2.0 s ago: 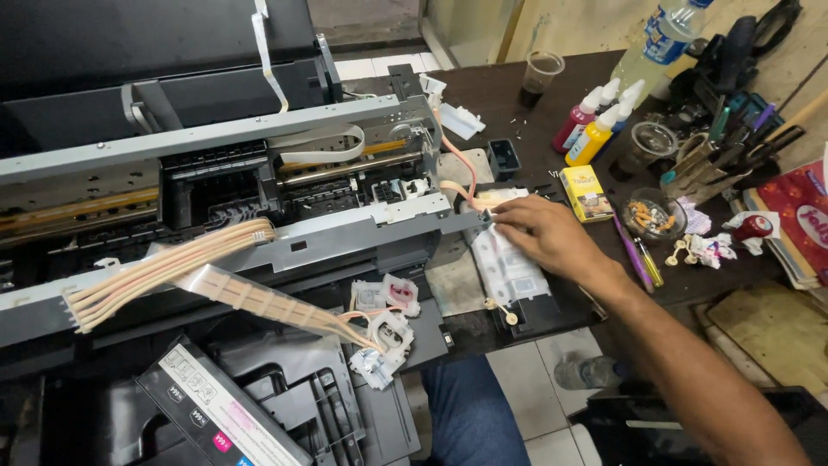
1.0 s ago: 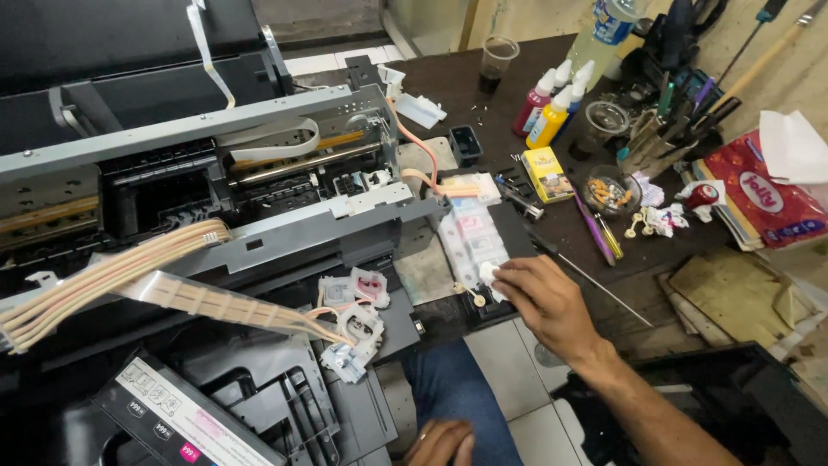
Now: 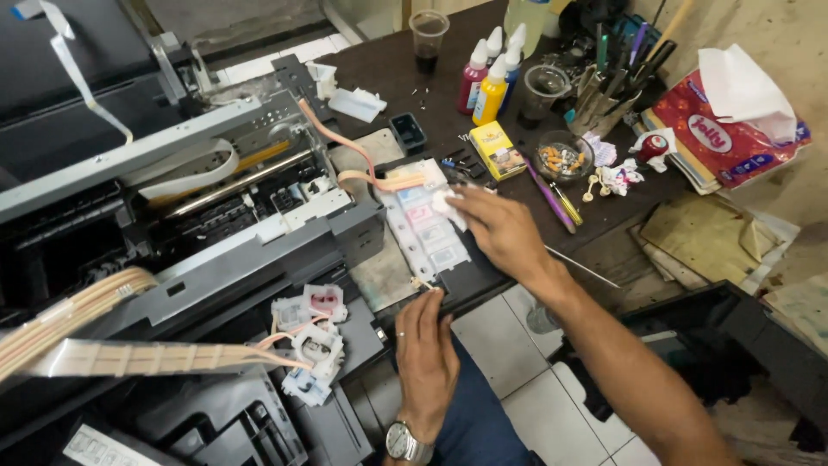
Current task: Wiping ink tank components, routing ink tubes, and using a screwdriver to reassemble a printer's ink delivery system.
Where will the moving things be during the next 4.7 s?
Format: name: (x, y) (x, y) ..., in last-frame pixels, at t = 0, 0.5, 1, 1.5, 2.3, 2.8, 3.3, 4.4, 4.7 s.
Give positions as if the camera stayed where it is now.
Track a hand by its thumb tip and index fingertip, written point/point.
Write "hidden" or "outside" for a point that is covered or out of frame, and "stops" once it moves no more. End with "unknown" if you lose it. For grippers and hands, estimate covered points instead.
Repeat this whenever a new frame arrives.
crumpled white tissue: (448, 206) (455, 205) (476, 250) (431, 195) (476, 271) (380, 168) (399, 157) (436, 301) (488, 305)
left hand: (444, 318)/(441, 290) (438, 317)/(436, 294) (436, 320)/(432, 297) (433, 319)/(431, 299) (428, 322)/(425, 300) (430, 321)/(427, 302) (429, 321)/(426, 300) (428, 322)/(419, 298) (431, 328)/(415, 300)
right hand: (463, 216)/(449, 199) (469, 211)/(456, 198) (488, 259)/(472, 242) (446, 197)/(431, 187) (492, 284)/(476, 267) (390, 172)/(379, 165) (406, 156)/(399, 150) (449, 314)/(436, 297) (497, 320)/(497, 304)

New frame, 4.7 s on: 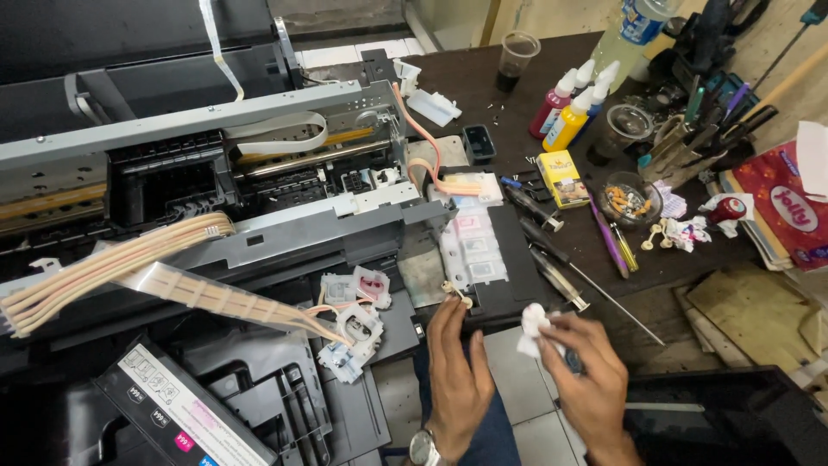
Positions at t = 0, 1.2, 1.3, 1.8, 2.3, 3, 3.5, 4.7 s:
crumpled white tissue: (533, 328) (491, 325) (493, 333) (488, 331) (514, 378) (493, 322) (533, 328) (532, 252)
left hand: (474, 336)/(464, 305) (488, 341)/(489, 322) (492, 347)/(493, 328) (486, 348)/(485, 325) (502, 410)/(498, 384) (482, 335)/(488, 291) (488, 326)/(488, 291) (533, 314)/(508, 278)
right hand: (540, 344)/(543, 328) (504, 322)/(501, 291) (504, 323)/(501, 292) (505, 323)/(501, 292) (510, 383)/(504, 363) (487, 343)/(491, 331) (533, 334)/(537, 322) (528, 257)/(526, 253)

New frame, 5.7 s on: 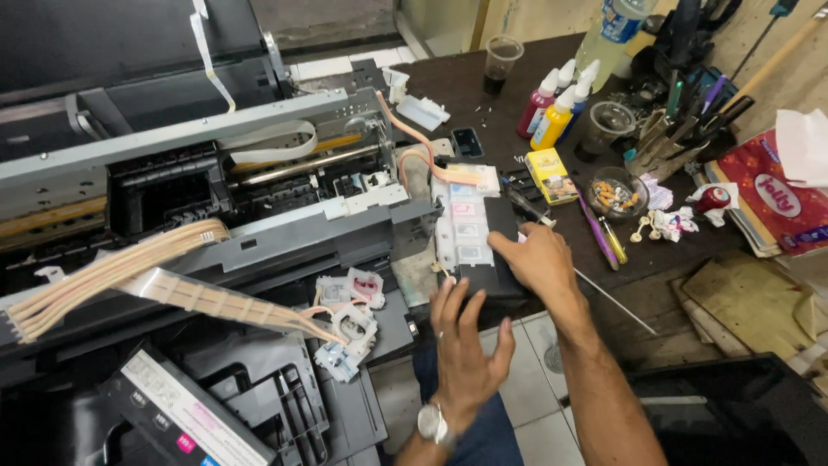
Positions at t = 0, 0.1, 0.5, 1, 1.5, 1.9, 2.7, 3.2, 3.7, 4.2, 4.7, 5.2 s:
black and translucent ink tank with tubes: (476, 234) (477, 236) (479, 239) (486, 243) (495, 252) (488, 258) (476, 243) (475, 247) (461, 243) (461, 240) (463, 240) (470, 239)
crumpled white tissue: (521, 237) (523, 237) (530, 242) (539, 249) (543, 243) (526, 174) (505, 174) (494, 165) hidden hidden hidden hidden
left hand: (505, 325)/(481, 295) (497, 339)/(469, 309) (478, 336)/(456, 316) (503, 296)/(458, 286) (495, 310)/(459, 301) (492, 325)/(449, 310) (518, 308)/(446, 282) (515, 312)/(444, 285) (502, 311)/(433, 286) (494, 310)/(425, 272) (478, 309)/(417, 275) (475, 300)/(410, 256)
right hand: (493, 236)/(509, 252) (493, 235)/(513, 242) (490, 244)/(507, 247) (517, 252)/(530, 243) (541, 235)/(527, 222) (527, 167)/(510, 160) (493, 172)/(486, 145) (473, 167)/(471, 158) (498, 109)/(500, 140) (565, 106)/(552, 145) (523, 174)/(517, 186) (519, 191)/(517, 199)

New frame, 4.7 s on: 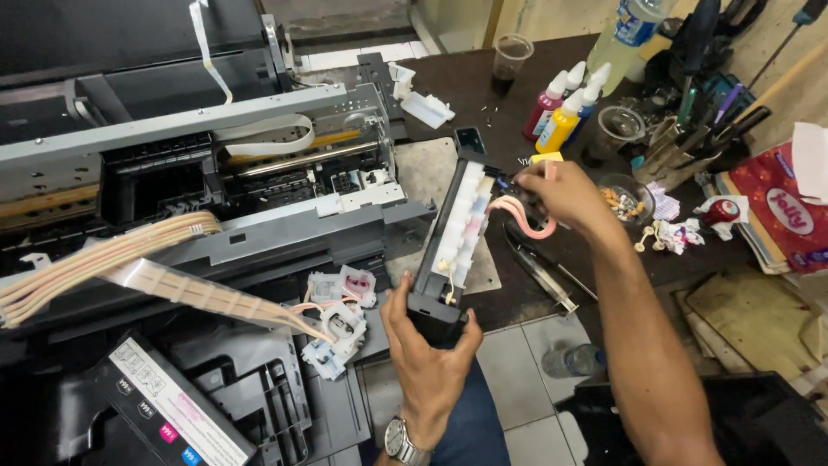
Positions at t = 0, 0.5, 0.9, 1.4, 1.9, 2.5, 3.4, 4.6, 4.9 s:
crumpled white tissue: hidden hidden hidden hidden (588, 236) (438, 236) (426, 252) (474, 247) (507, 157)
left hand: (468, 316)/(406, 280) (465, 308)/(400, 260) (466, 303)/(399, 265) (569, 300)/(551, 260) (513, 296)/(524, 276) (519, 302)/(521, 289) (517, 301)/(527, 287) (521, 303)/(522, 296) (517, 301)/(531, 281)
right hand: (522, 179)/(516, 191) (518, 195)/(516, 203) (566, 133)/(568, 165) (563, 257)/(560, 285) (591, 259)/(588, 211) (455, 248)/(436, 232) (452, 255)/(431, 254) (501, 256)/(480, 236) (521, 163)/(508, 151)

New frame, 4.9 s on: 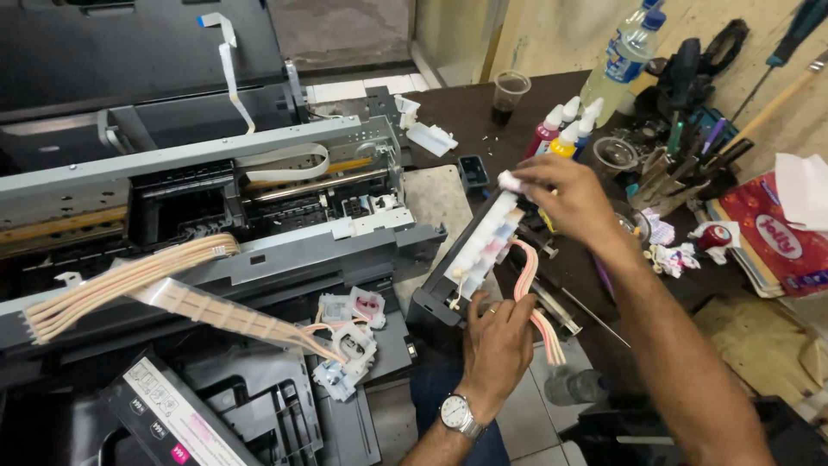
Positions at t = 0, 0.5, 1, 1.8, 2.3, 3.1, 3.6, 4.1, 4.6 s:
black and translucent ink tank with tubes: (472, 259) (472, 259) (472, 259) (486, 253) (590, 283) (473, 250) (483, 241) (484, 232) (473, 229)
crumpled white tissue: (511, 183) (501, 180) (507, 178) (517, 175) (517, 198) (516, 234) (529, 316) (513, 307) (522, 297)
left hand: (522, 321)/(536, 301) (513, 318)/(528, 297) (508, 314)/(523, 294) (526, 319)/(545, 299) (573, 364)/(561, 349) (473, 248)/(461, 261) (514, 296)/(488, 281) (507, 300)/(492, 282) (495, 302)/(478, 284)
right hand: (524, 188)/(512, 177) (495, 180)/(496, 182) (515, 223)/(493, 190) (532, 248)/(501, 184) (593, 302)/(618, 231) (484, 239)/(502, 233) (528, 323)/(555, 300) (516, 311)/(528, 300) (525, 302)/(531, 284)

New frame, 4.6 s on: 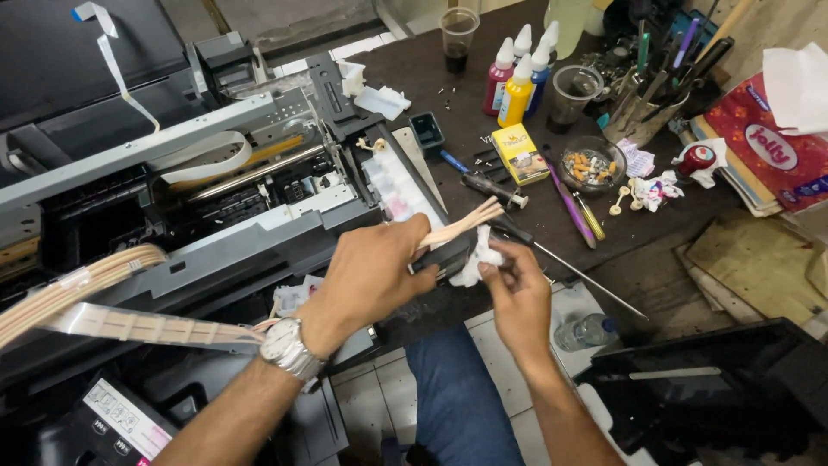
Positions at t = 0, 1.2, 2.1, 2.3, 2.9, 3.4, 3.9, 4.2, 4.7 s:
black and translucent ink tank with tubes: (404, 197) (413, 212) (415, 215) (415, 220) (402, 219) (405, 219) (402, 229) (405, 230) (398, 216)
crumpled white tissue: (477, 260) (433, 157) (453, 287) (455, 259) (435, 190) (400, 140) (364, 164) (388, 154) (442, 133)
left hand: (437, 273)/(414, 257) (404, 306)/(391, 290) (391, 307)/(376, 294) (389, 308)/(369, 300) (398, 309)/(374, 293) (421, 307)/(421, 279) (442, 302)/(441, 282) (439, 302)/(436, 284) (445, 287)/(435, 280)
right hand: (481, 265)/(486, 244) (439, 169)/(427, 141) (449, 294)/(442, 271) (456, 270)/(450, 239) (434, 196)/(425, 176) (421, 158)/(402, 145) (383, 166)/(367, 159) (387, 164)/(381, 165) (441, 137)/(432, 114)

